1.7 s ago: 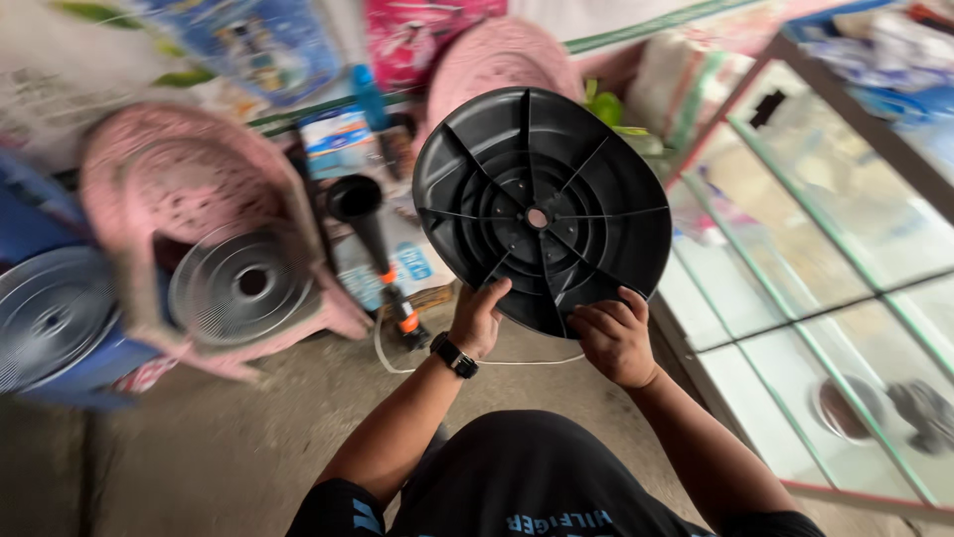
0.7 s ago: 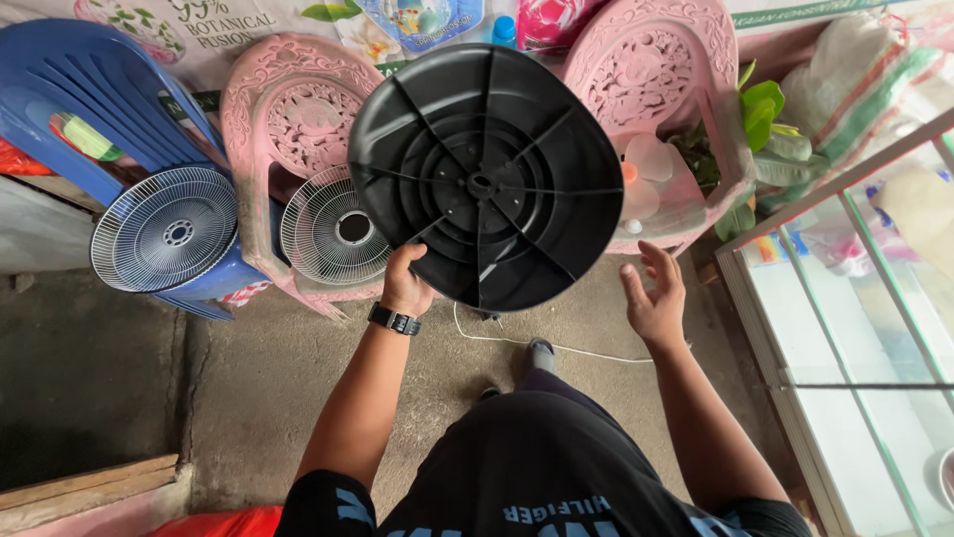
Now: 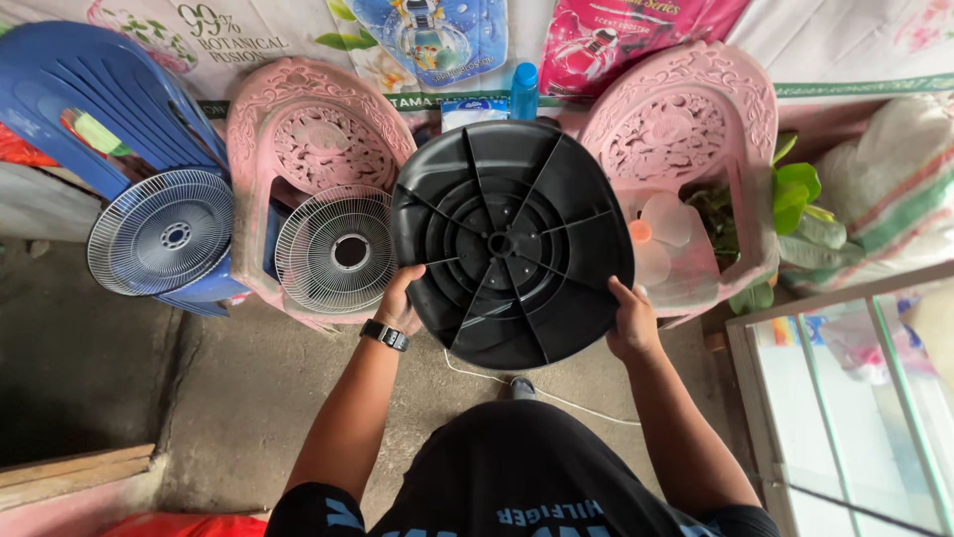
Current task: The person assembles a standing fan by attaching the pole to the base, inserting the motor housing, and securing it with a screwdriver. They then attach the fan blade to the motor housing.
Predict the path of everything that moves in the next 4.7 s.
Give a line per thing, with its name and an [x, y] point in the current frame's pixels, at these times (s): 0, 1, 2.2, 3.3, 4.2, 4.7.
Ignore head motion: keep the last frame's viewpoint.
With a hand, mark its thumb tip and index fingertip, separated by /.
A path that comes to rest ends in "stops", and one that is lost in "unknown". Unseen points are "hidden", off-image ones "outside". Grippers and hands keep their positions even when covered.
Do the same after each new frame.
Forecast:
black round fan base: [508, 245] [352, 164] [457, 218] [489, 244] [482, 237] [487, 235]
left hand: [420, 269]/[436, 255] [287, 219]/[308, 196] [367, 250]/[391, 241] [405, 248]/[417, 251] [398, 241]/[418, 243] [404, 241]/[421, 241]
right hand: [613, 279]/[606, 273] [596, 247]/[569, 247] [597, 200]/[570, 203] [584, 251]/[581, 240] [574, 245]/[571, 233] [580, 250]/[577, 236]

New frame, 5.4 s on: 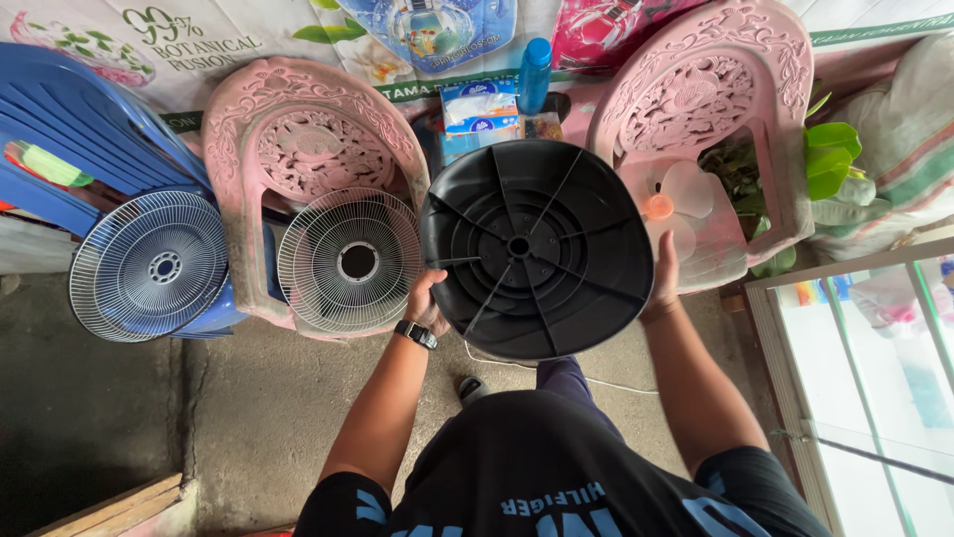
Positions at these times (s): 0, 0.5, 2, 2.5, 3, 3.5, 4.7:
black round fan base: [531, 248] [529, 251] [510, 247] [508, 247] [510, 285] [533, 351] [535, 427]
left hand: [443, 273]/[461, 263] [439, 272]/[461, 265] [457, 318]/[467, 294] [465, 323]/[470, 303] [488, 367]/[486, 329] [517, 391]/[514, 357] [526, 448]/[527, 425]
right hand: [658, 231]/[612, 227] [594, 247]/[553, 236] [584, 274]/[565, 269] [598, 255]/[626, 222] [611, 313]/[633, 267] [641, 348]/[654, 298] [543, 464]/[545, 428]

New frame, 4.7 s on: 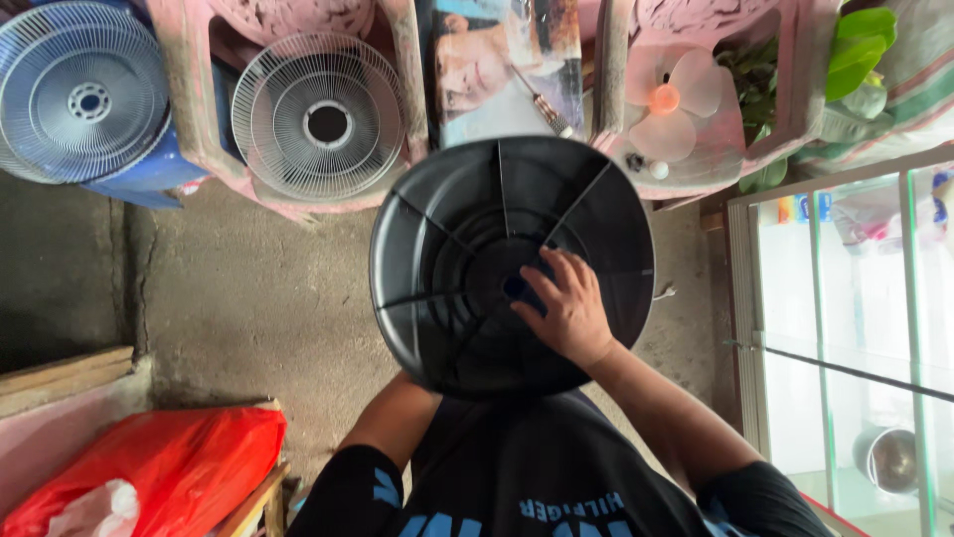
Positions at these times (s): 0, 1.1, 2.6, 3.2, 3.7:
black round fan base: [513, 268] [535, 263] [528, 225] [527, 203] [523, 196]
left hand: [496, 313]/[498, 294] [498, 304]/[503, 298] [403, 197]/[402, 186] [402, 180]/[394, 160] [399, 179]/[402, 173]
right hand: [517, 307]/[524, 268] [545, 302]/[540, 264] [539, 264]/[534, 232] [531, 241]/[531, 211] [524, 234]/[522, 220]

